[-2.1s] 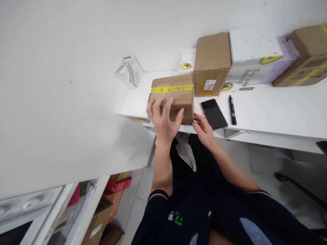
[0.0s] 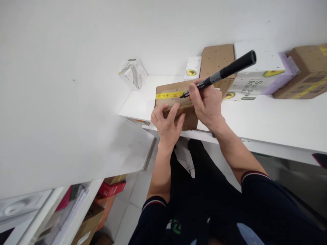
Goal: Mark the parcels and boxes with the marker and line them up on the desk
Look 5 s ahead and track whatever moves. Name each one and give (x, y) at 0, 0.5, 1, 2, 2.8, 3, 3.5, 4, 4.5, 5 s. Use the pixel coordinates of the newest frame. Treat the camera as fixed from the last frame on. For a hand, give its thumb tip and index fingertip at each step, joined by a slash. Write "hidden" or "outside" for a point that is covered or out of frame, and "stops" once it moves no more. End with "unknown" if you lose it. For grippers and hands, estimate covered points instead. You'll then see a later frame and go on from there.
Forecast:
black marker: (219, 76) (214, 78) (247, 105) (233, 118) stops
black smartphone: (217, 121) (217, 121) (217, 121) (215, 118) (216, 139) (216, 138) (198, 138) (194, 130) stops
left hand: (183, 113)/(177, 105) (182, 113)/(177, 105) (182, 112)/(177, 103) (183, 130)/(181, 125) (209, 144)/(212, 145) (205, 144)/(210, 143) (184, 145)/(190, 137) (179, 137)/(188, 133) (177, 135)/(183, 132) (175, 134)/(182, 131)
right hand: (191, 85)/(186, 87) (187, 87)/(185, 90) (229, 97)/(226, 91) (207, 130)/(218, 114) (211, 152)/(223, 132) (224, 146)/(228, 132) (206, 140)/(209, 130) (199, 136)/(208, 125) (198, 136)/(205, 123) (195, 136)/(204, 123)

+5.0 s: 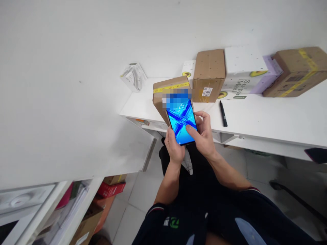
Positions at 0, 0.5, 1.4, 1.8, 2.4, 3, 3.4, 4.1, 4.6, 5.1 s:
small cardboard box with yellow tape: (166, 95) (166, 95) (166, 95) (166, 95) (166, 95) (166, 95) (166, 95) (166, 95) (166, 95) (174, 98)
black smartphone: (182, 118) (182, 119) (181, 119) (179, 120) (179, 120) (178, 120) (177, 120) (205, 117) (204, 113) (206, 116)
left hand: (169, 127)/(176, 125) (170, 127)/(177, 126) (170, 128)/(176, 124) (167, 128)/(175, 124) (167, 128)/(175, 125) (165, 128)/(172, 125) (166, 130)/(174, 122) (191, 130)/(192, 124) (170, 123)/(159, 119) (166, 121)/(161, 116)
right hand: (186, 126)/(195, 116) (186, 127)/(195, 116) (187, 127)/(195, 115) (184, 132)/(192, 118) (185, 127)/(192, 118) (184, 128)/(191, 117) (184, 131)/(191, 117) (199, 128)/(211, 115) (201, 122)/(211, 112) (186, 115)/(187, 91)

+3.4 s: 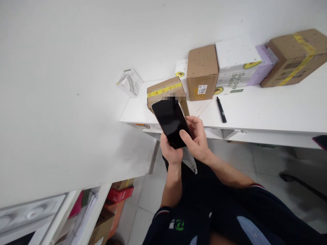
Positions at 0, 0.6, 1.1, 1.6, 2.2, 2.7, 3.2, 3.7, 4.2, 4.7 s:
small cardboard box with yellow tape: (166, 93) (166, 93) (166, 93) (167, 101) (164, 116) (154, 84) (167, 76) stops
black smartphone: (172, 122) (203, 116) (202, 111) (205, 114) stops
small white Super Meal box: (130, 82) (130, 82) (130, 82) (130, 82) (130, 82) (130, 82) (130, 82) (128, 82) (131, 81) (152, 108)
left hand: (163, 133)/(171, 124) (188, 130)/(189, 124) (168, 125)/(157, 122) (164, 123)/(159, 119) (166, 144)/(150, 127) (159, 102)/(149, 90) (165, 82)/(159, 77) (132, 86)/(121, 81) (135, 90)/(129, 83) (156, 119)/(145, 112)
right hand: (180, 133)/(186, 118) (197, 127)/(209, 112) (199, 120)/(209, 109) (182, 116)/(182, 91) (178, 108)/(170, 114) (184, 143)/(181, 143) (193, 161)/(192, 162) (191, 154)/(192, 156) (190, 154)/(190, 156) (192, 157)/(191, 156)

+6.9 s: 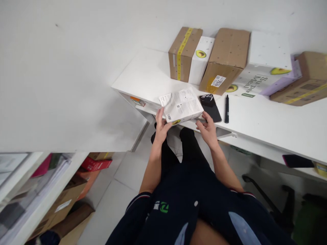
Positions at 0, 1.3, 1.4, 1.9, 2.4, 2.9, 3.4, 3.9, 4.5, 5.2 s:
black marker: (227, 109) (227, 109) (227, 109) (227, 109) (227, 109) (227, 104) (238, 108) (214, 97) (197, 90) (195, 91)
small white Super Meal box: (181, 107) (180, 101) (180, 101) (178, 99) (181, 100) (181, 99) (182, 99) (181, 98) (179, 95) (179, 95)
right hand: (196, 121)/(202, 111) (190, 116)/(195, 103) (189, 117)/(196, 103) (192, 117)/(196, 104) (189, 117)/(197, 103) (224, 109)/(233, 100) (239, 106)/(236, 103) (212, 88)/(209, 93) (182, 94)/(184, 100) (181, 95)/(183, 100)

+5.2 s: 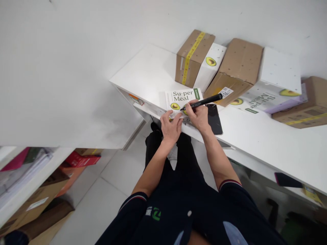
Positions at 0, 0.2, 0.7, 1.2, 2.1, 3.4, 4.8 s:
black marker: (202, 102) (204, 103) (234, 128) (200, 118) stops
black smartphone: (215, 120) (215, 120) (215, 120) (215, 120) (188, 137) (185, 133) (183, 132)
left hand: (182, 119)/(180, 114) (182, 119)/(180, 114) (185, 124)/(185, 122) (213, 131)/(209, 136) (185, 159)/(186, 159) (180, 156)/(184, 153) (179, 155)/(184, 153)
right hand: (186, 104)/(186, 109) (188, 103)/(188, 108) (233, 124)/(228, 115) (234, 127)/(231, 116) (195, 133)/(178, 133) (192, 126)/(173, 127) (191, 123)/(172, 128)

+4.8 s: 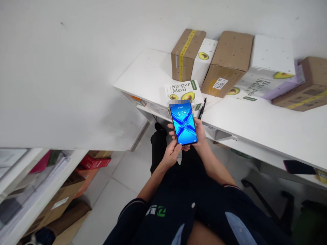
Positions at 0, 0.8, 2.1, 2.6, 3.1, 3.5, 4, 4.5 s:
small cardboard box with yellow tape: (188, 54) (188, 54) (188, 54) (188, 54) (188, 54) (187, 51) (176, 52) (163, 92)
black smartphone: (183, 124) (216, 125) (232, 123) stops
small white Super Meal box: (183, 93) (183, 93) hidden hidden (137, 40) stops
left hand: (181, 144)/(186, 143) (189, 135)/(191, 131) unknown
right hand: (189, 115)/(172, 120) (228, 131)/(220, 137) (247, 131)/(257, 128) (256, 128)/(256, 129) (255, 128)/(253, 130) (256, 128)/(254, 131) (258, 130)/(256, 132) (261, 133)/(260, 133)

